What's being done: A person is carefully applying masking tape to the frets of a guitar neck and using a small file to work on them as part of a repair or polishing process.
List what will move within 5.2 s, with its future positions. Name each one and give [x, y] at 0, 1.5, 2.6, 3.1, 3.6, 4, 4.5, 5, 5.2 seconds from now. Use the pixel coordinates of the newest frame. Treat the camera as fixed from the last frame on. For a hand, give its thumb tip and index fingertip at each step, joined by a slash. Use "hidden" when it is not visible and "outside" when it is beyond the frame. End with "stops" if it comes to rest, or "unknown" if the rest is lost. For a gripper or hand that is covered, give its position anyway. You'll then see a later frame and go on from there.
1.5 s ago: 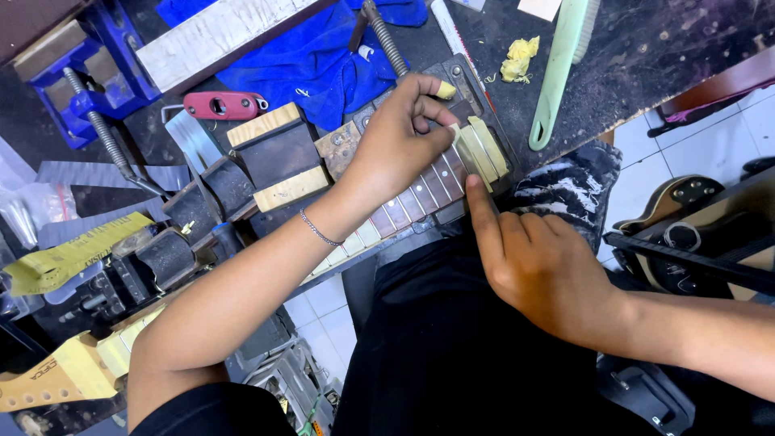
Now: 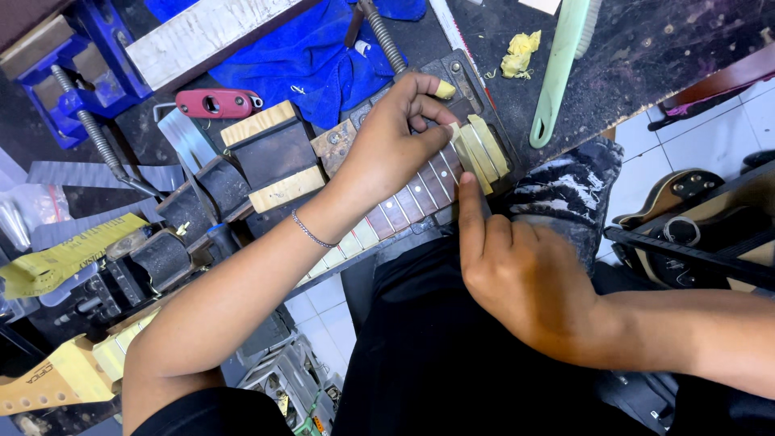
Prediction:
gray snap-off cutter blade: [467, 163] [469, 164] [531, 221] [553, 220] [590, 204] [630, 150] [629, 78] [629, 73] [623, 86]
thin sliver of masking tape: hidden hidden hidden hidden [460, 107] [433, 69] [472, 69] stops
left hand: [446, 132]/[446, 95] [445, 134]/[446, 97] [507, 189]/[529, 171] [513, 164]/[518, 163] [448, 77]/[445, 68] [405, 41]/[406, 32] [455, 100]/[445, 28] [457, 124]/[460, 37] [454, 130]/[459, 39]
right hand: [495, 221]/[466, 176] [494, 223]/[467, 175] [562, 294]/[545, 242] [591, 274]/[573, 224] [627, 243]/[614, 201] [659, 177]/[654, 139] [630, 107]/[650, 74] [623, 100]/[652, 57] [653, 92]/[711, 52]

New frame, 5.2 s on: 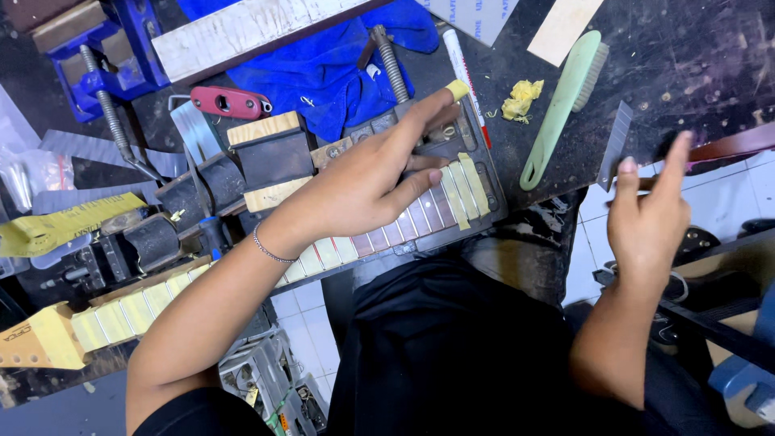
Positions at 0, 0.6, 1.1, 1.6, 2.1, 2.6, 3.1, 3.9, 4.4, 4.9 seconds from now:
left hand: [435, 174]/[447, 94] [422, 141]/[417, 113] [403, 107]/[400, 124] [383, 146]/[444, 120] [359, 138]/[431, 131] [333, 172]/[340, 168] [325, 216]/[332, 195] [319, 211]/[334, 195] [327, 222]/[323, 183] [317, 224]/[314, 191]
right hand: [634, 161]/[692, 133] [458, 225]/[493, 141] [453, 217]/[479, 158] [397, 191]/[402, 177] [394, 188]/[394, 184] [537, 131]/[545, 129] [540, 151]/[536, 134] [534, 163]/[531, 147] [546, 168]/[544, 154] [427, 247]/[426, 232]

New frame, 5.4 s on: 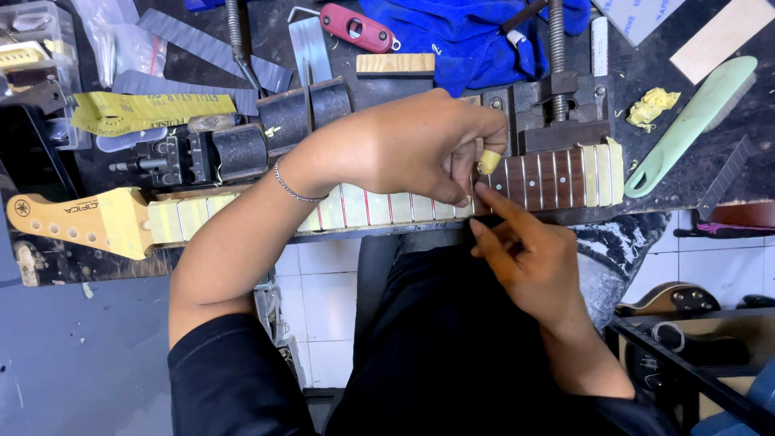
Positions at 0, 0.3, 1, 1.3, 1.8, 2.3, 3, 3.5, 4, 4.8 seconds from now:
yellow masking tape strip: [464, 206] [466, 217] [508, 222] [571, 195] [579, 179] [573, 178] [575, 181] [542, 181] stops
left hand: [455, 197]/[483, 163] [457, 221]/[478, 191] [514, 212]/[521, 190] [588, 174]/[585, 154] [584, 137]/[587, 127] [579, 140]/[586, 121] [586, 146]/[590, 116] [551, 144]/[557, 113] [555, 143]/[559, 117] [551, 145]/[553, 120]
right hand: [476, 228]/[481, 187] [463, 232]/[460, 208] [502, 240]/[504, 235] [563, 220]/[559, 227] [583, 213]/[559, 234] [580, 207]/[553, 225] [577, 208]/[554, 226] [547, 209]/[524, 229] [551, 211]/[528, 227] [551, 211]/[531, 228]

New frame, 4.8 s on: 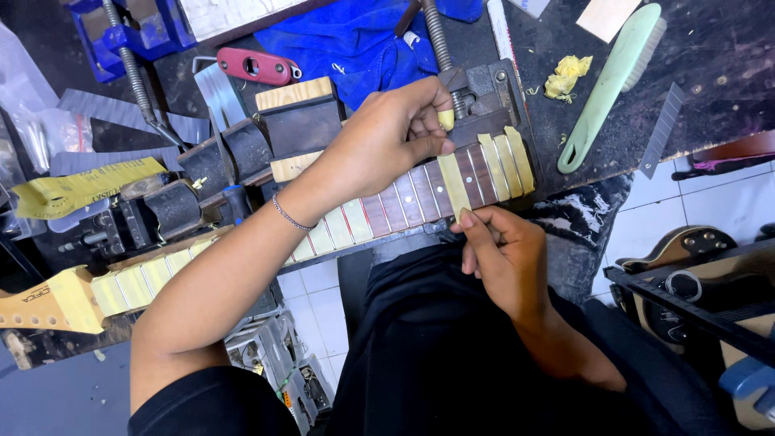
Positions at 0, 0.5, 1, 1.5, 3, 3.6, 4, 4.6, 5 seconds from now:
left hand: [451, 149]/[443, 125] [451, 148]/[442, 127] [437, 162]/[452, 119] [448, 176]/[448, 79] [446, 160]/[467, 74] [426, 112]/[430, 62] [437, 126]/[442, 92] [436, 126]/[440, 99] [434, 127]/[441, 102]
right hand: [465, 215]/[454, 234] [466, 215]/[454, 233] [467, 212]/[453, 228] [465, 215]/[452, 231] [518, 169]/[544, 105] [465, 208]/[487, 79] [461, 190]/[486, 58] [459, 183]/[464, 49] [460, 206]/[472, 83]

